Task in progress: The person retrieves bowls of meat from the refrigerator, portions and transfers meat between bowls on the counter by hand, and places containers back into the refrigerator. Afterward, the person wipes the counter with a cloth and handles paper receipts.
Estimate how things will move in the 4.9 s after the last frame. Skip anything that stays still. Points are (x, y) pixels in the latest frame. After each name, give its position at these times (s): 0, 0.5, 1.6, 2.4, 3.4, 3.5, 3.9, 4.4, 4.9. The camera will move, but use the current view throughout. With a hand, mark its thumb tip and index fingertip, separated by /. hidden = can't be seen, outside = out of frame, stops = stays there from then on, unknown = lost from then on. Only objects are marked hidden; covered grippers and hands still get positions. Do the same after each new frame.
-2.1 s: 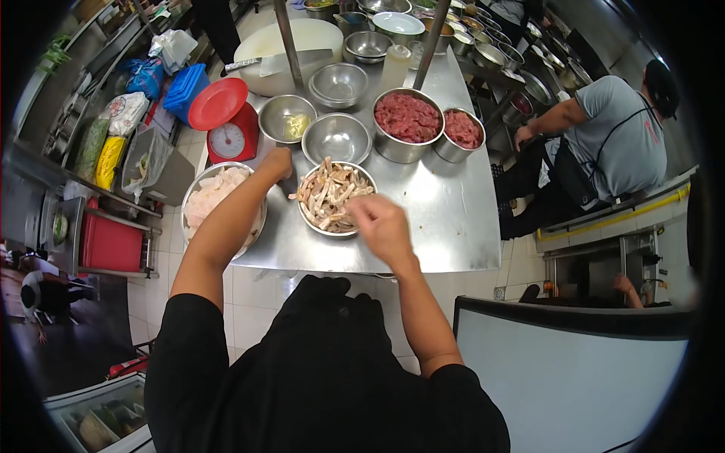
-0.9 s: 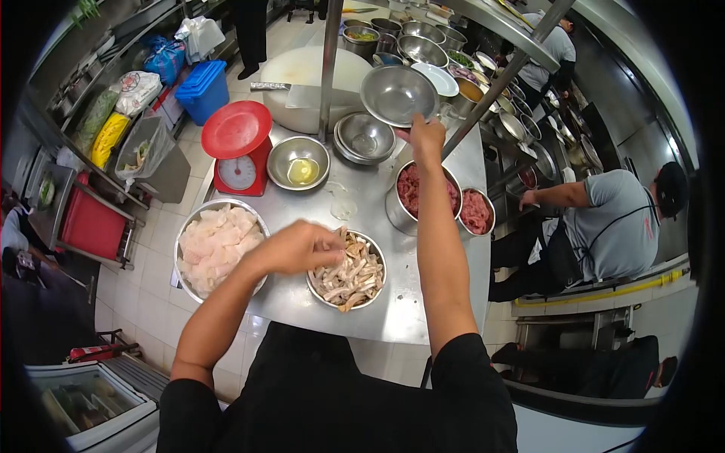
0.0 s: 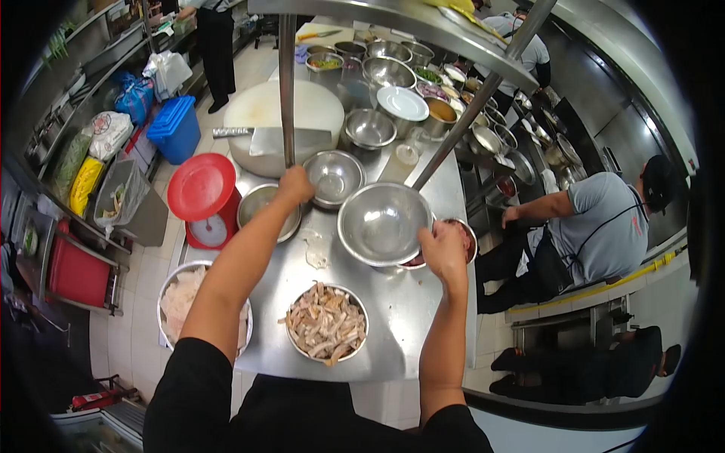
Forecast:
steel container of pale meat strips: (325, 323) (325, 323) (325, 332) (344, 341) outside outside outside stops
large steel container of red meat: (408, 264) (408, 264) (408, 264) (408, 264) (408, 264) (408, 264) (408, 264) (408, 264) (403, 240)
small steel container of red meat: (464, 238) (464, 238) (464, 238) (464, 238) (464, 238) (464, 238) (464, 238) (464, 238) (458, 271)
empty steel mixing bowl: (385, 223) (359, 125) (372, 127) stops
left hand: (308, 188)/(299, 181) (313, 186)/(298, 180) (345, 321)/(346, 298) (338, 300)/(342, 280) (414, 427)/(421, 414) (409, 419)/(416, 406) (388, 423)/(390, 407) (366, 371)/(368, 374) (386, 247)/(378, 248)
right hand: (424, 230)/(429, 241) (379, 144)/(373, 149) (323, 337)/(350, 303) (366, 360)/(374, 364) outside outside outside (453, 294)/(443, 294) (463, 288)/(464, 289)

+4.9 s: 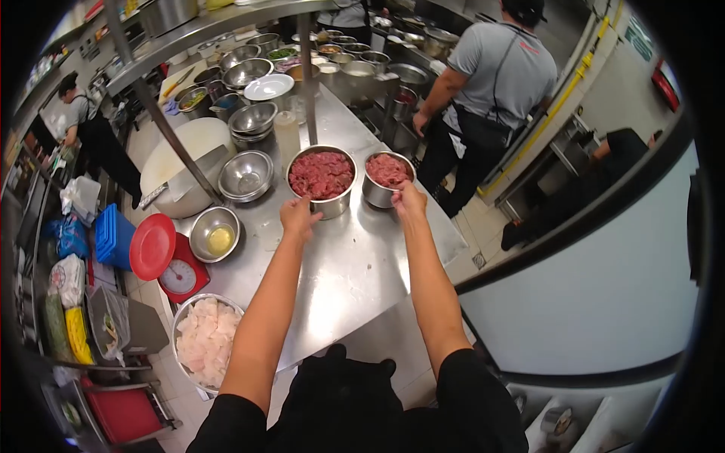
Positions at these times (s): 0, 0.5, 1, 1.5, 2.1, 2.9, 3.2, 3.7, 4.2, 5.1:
large steel container of red meat: (321, 179) (311, 188) (436, 293) (490, 416) (496, 431) (499, 437) (499, 437) (499, 437) hidden hidden
small steel container of red meat: (387, 176) (483, 334) (467, 423) (478, 441) (508, 443) hidden hidden hidden hidden hidden
upright freezer door: (583, 289) (583, 289) (583, 289) (583, 289) (583, 289) (583, 289) (583, 289) (583, 289) (583, 289) (557, 394)
left hand: (309, 193)/(307, 199) (301, 210)/(296, 204) (427, 313)/(429, 304) (466, 405)/(467, 405) (467, 430)/(463, 430) (414, 353)/(411, 347) (389, 354)/(385, 351) (452, 301)/(447, 275) (548, 196)/(553, 222) (455, 375)/(454, 367)
right hand: (400, 184)/(402, 185) (486, 357)/(489, 357) (456, 432)/(455, 435) (465, 446)/(464, 448) outside (450, 353)/(451, 358) (446, 398)/(447, 396) (449, 440)/(449, 440) (445, 422)/(446, 423) (420, 399)/(427, 391)

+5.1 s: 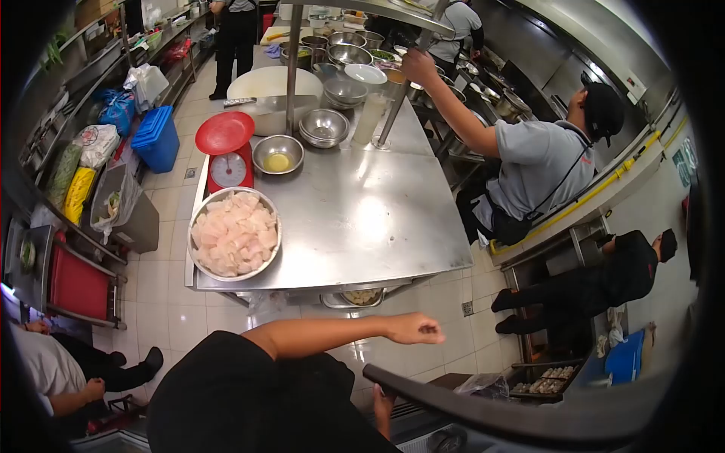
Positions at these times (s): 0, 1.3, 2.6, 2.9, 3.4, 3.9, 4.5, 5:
empty steel mixing bowl: (344, 89) (338, 91) (326, 103) (298, 135) (279, 151) (309, 136) (270, 153) (272, 152)
empty steel mixing bowl: hidden hidden (354, 80) (354, 80) (343, 89) (332, 86) (270, 125) (273, 129)
left hand: (441, 339)/(438, 339) (301, 200)/(301, 197) (314, 110)/(319, 119) (290, 137)/(290, 137) (261, 155)/(263, 155) (297, 128)/(293, 135) (250, 142)/(258, 140) (254, 141)/(265, 141)
right hand: (379, 387)/(386, 384) (336, 104)/(342, 90) (346, 119)/(346, 113) (341, 102)/(340, 99) (340, 95)/(340, 95) (341, 105)/(341, 100) (342, 118)/(345, 116) (350, 103)/(358, 103)

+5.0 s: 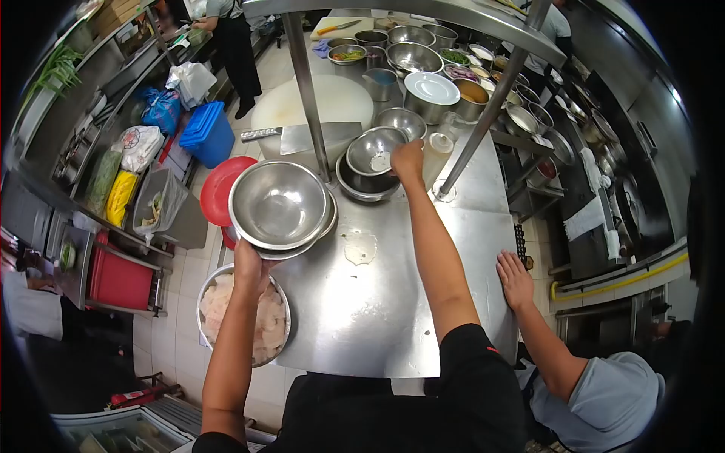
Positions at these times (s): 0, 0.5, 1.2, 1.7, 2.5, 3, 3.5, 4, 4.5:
empty steel mixing bowl: (281, 232) (298, 231) hidden hidden hidden hidden hidden hidden hidden
empty steel mixing bowl: (279, 205) (298, 202) (371, 168) stops
small empty steel bowl: (376, 152) (392, 121) (412, 126) stops
left hand: (252, 225)/(270, 219) (268, 222)/(287, 216) (347, 178)/(350, 189) (251, 316)/(266, 318) (177, 387)/(170, 376) (152, 344)/(145, 326) (120, 257)/(113, 249) (159, 198)/(162, 195) (178, 145)/(183, 139)
right hand: (401, 146)/(415, 144) (403, 135)/(400, 140) (449, 241)/(445, 245) (395, 245)/(388, 246) (117, 372)/(121, 363) (89, 305)/(106, 308) (122, 229)/(131, 227) (185, 160)/(191, 154) (244, 94)/(250, 88)

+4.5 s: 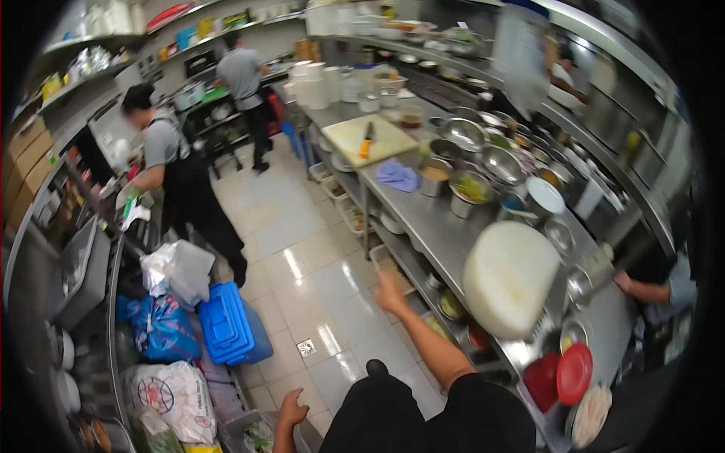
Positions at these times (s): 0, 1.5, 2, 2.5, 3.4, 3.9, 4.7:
purple cloth: (397, 174) (411, 387) outside (611, 391) (579, 363) (578, 310) (625, 274)
left hand: (307, 400)/(301, 386) (412, 450)/(398, 432) outside (572, 434)/(565, 426) (570, 438)/(567, 438) (569, 442)/(566, 442) (570, 443)/(568, 445)
right hand: (377, 286)/(378, 274) (401, 448)/(398, 424) outside (631, 397)/(631, 390) (590, 378)/(589, 367) (600, 311)/(600, 302) (654, 281)/(651, 278)

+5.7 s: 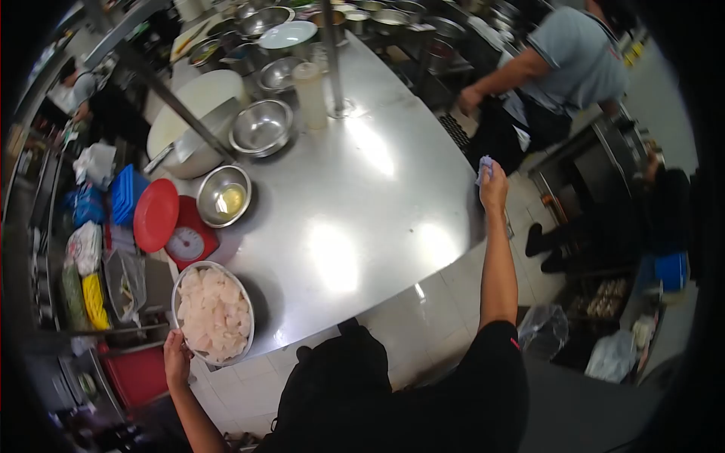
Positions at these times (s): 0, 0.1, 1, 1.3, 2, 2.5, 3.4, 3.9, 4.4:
purple cloth: (485, 170) (464, 173) (482, 293) (373, 347) (126, 342) (118, 288) (83, 195) (86, 195) (79, 193)
left hand: (177, 330)/(182, 333) (178, 332)/(183, 335) (207, 379)/(203, 377) (201, 377)/(196, 370) (136, 374)/(134, 367) (101, 308)/(101, 302) (71, 196)/(74, 199) (80, 182)/(80, 180) (85, 204)/(89, 196)
right hand: (483, 165)/(487, 159) (452, 154)/(457, 147) (486, 271)/(496, 276) (363, 343)/(371, 338) (127, 340)/(128, 335) (108, 281)/(117, 276) (94, 166)/(99, 163) (86, 192)/(91, 190) (71, 191)/(76, 192)

